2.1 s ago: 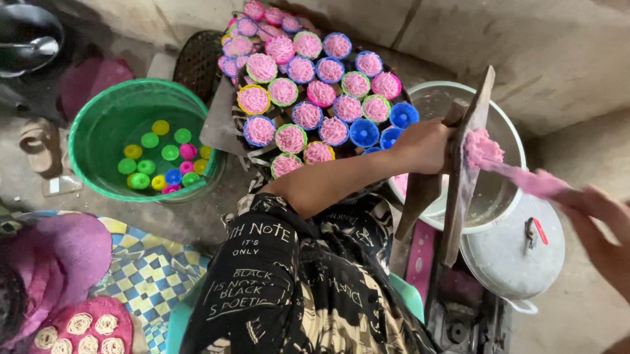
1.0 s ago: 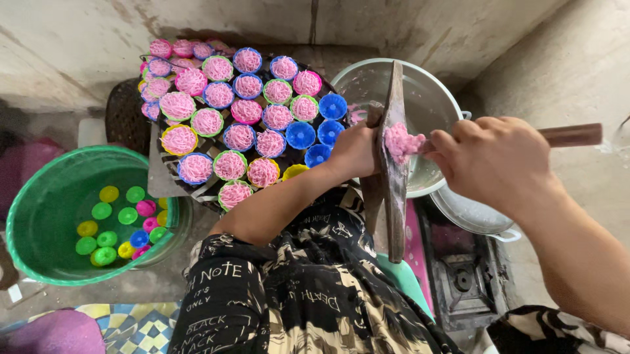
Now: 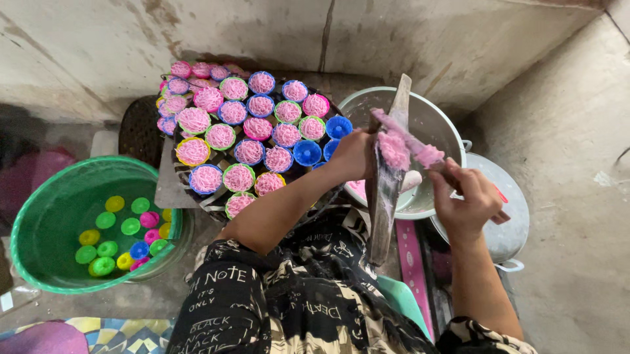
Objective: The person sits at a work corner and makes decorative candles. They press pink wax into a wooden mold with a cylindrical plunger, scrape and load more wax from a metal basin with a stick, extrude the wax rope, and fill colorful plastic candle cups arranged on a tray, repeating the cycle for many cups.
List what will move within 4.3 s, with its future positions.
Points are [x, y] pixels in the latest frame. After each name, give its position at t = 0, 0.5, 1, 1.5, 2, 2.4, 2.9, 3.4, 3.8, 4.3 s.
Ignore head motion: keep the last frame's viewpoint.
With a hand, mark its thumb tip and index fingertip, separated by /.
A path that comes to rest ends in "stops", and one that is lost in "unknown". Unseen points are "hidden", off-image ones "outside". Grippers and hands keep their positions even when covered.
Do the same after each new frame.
wooden press mold with metal barrel: [388, 165] [368, 159] [218, 107] [244, 129] [294, 178] [315, 168] [323, 149] [362, 179] [340, 192] [332, 183]
wooden-handled cylindrical plunger: [408, 181] [387, 186] [335, 138] [366, 207] [398, 157] [390, 150] [356, 123] [410, 129] [372, 150] [358, 155]
flat wooden scraping stick: [438, 165] [435, 183] [453, 212] [388, 182] hidden hidden hidden hidden hidden hidden
left hand: [376, 156]/[374, 150] [369, 156]/[365, 149] [264, 107]/[265, 87] [283, 152]/[286, 110] [304, 195]/[306, 157] [323, 186]/[308, 146] [329, 159]/[313, 127] [317, 82]/[309, 22] [237, 90]/[274, 74] [234, 91]/[269, 90]
right hand: [436, 176]/[451, 172] [428, 180]/[439, 176] [418, 199]/[413, 190] [425, 194]/[328, 214] [374, 207]/[425, 115] [354, 212]/[394, 145] [385, 205]/[346, 146] [486, 168]/[408, 221] [435, 173]/[393, 205] [415, 183]/[386, 192]

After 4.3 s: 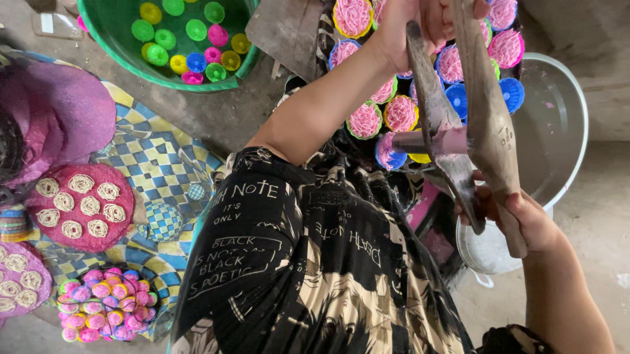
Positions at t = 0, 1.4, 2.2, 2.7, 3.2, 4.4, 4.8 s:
wooden press mold with metal barrel: [441, 143] [467, 155] [452, 150] [442, 146] [484, 164] [275, 114] [272, 130]
wooden-handled cylindrical plunger: [490, 138] [512, 161] [489, 153] [477, 150] [522, 165] [242, 84] [244, 86]
right hand: [517, 199]/[469, 178] [535, 220]/[481, 218] [509, 210]/[488, 222] [494, 207]/[480, 211] [528, 241]/[492, 221] [413, 147]/[413, 153] [412, 152]/[411, 160]

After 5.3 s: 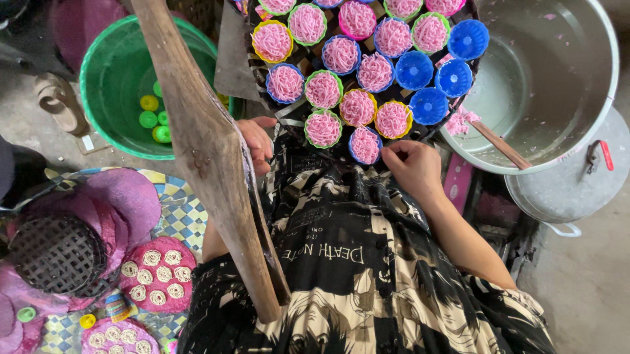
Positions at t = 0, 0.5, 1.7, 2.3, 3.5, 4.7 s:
wooden press mold with metal barrel: [252, 182] [255, 180] [463, 96] [420, 113] [460, 82] [440, 96]
wooden-handled cylindrical plunger: [210, 152] [213, 151] [549, 66] [607, 205] [555, 83] [542, 93]
flat wooden scraping stick: [498, 144] [498, 144] [498, 144] [498, 144] [464, 129] [478, 123]
left hand: [272, 166]/[256, 145] [277, 167]/[260, 146] [452, 93]/[453, 77] [421, 102]/[424, 92] [496, 104]/[510, 75] [480, 114]/[489, 84]
right hand: [384, 150]/[389, 151] [383, 148]/[388, 150] [516, 72]/[577, 23] outside [442, 133]/[452, 137] [455, 128]/[453, 124]

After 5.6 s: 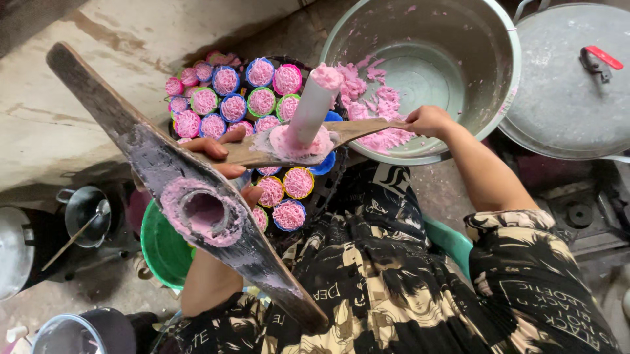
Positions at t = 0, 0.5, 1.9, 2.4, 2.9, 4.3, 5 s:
wooden press mold with metal barrel: [202, 211] [252, 179] [366, 141] [348, 128] [360, 131] [356, 112] [354, 118]
wooden-handled cylindrical plunger: [300, 138] [312, 175] [361, 191] [380, 141] [359, 166] [394, 131] [362, 167]
flat wooden scraping stick: [402, 124] [500, 94] [416, 133] [449, 86] [432, 115] [409, 137] [414, 110]
left hand: [268, 188]/[242, 172] [280, 187]/[260, 154] [352, 146]/[351, 127] [336, 129]/[331, 112] [347, 134]/[346, 121] [346, 111]/[343, 100] [331, 116]/[330, 103]
right hand: [400, 128]/[405, 122] [524, 109]/[510, 105] [408, 148]/[404, 130] [458, 102]/[471, 84] [431, 129]/[447, 93] [401, 149]/[406, 140] [415, 128]/[417, 113]

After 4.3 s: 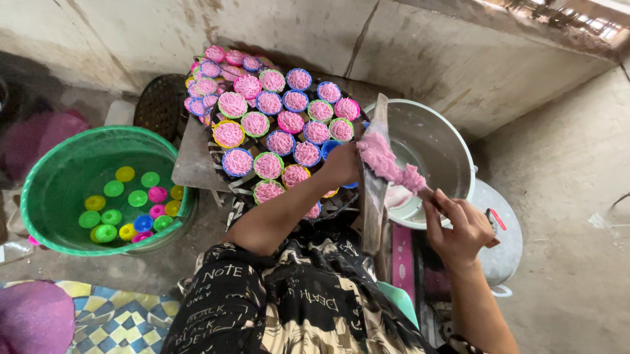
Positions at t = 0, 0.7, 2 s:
wooden press mold with metal barrel: [375, 169] [378, 171] [334, 154]
wooden-handled cylindrical plunger: [396, 197] [364, 210] [430, 148]
flat wooden scraping stick: [433, 199] [439, 184] [382, 204]
left hand: [370, 164]/[368, 156] [363, 160]/[366, 151] [344, 168]/[347, 137]
right hand: [428, 203]/[438, 198] [440, 195]/[445, 186] [418, 184]/[463, 116]

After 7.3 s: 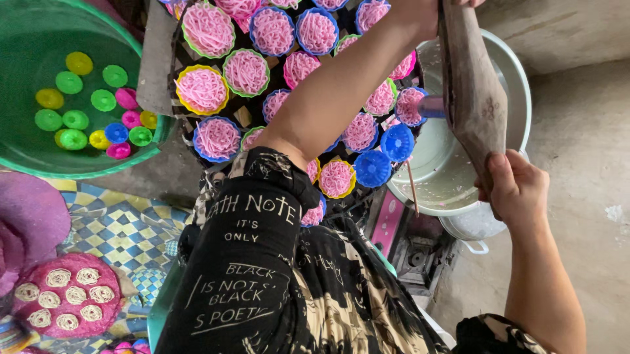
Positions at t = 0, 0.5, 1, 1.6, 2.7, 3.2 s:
wooden press mold with metal barrel: [437, 106] [483, 109] [359, 162] [218, 223] [228, 229] [236, 233]
wooden-handled cylindrical plunger: [476, 103] [521, 103] [280, 147] [164, 192] [183, 189] [190, 197]
right hand: [495, 152]/[482, 167] [518, 179]/[482, 172] [395, 156]/[400, 144] [382, 148]/[387, 142] [412, 76]/[415, 83] [394, 119]/[400, 117]

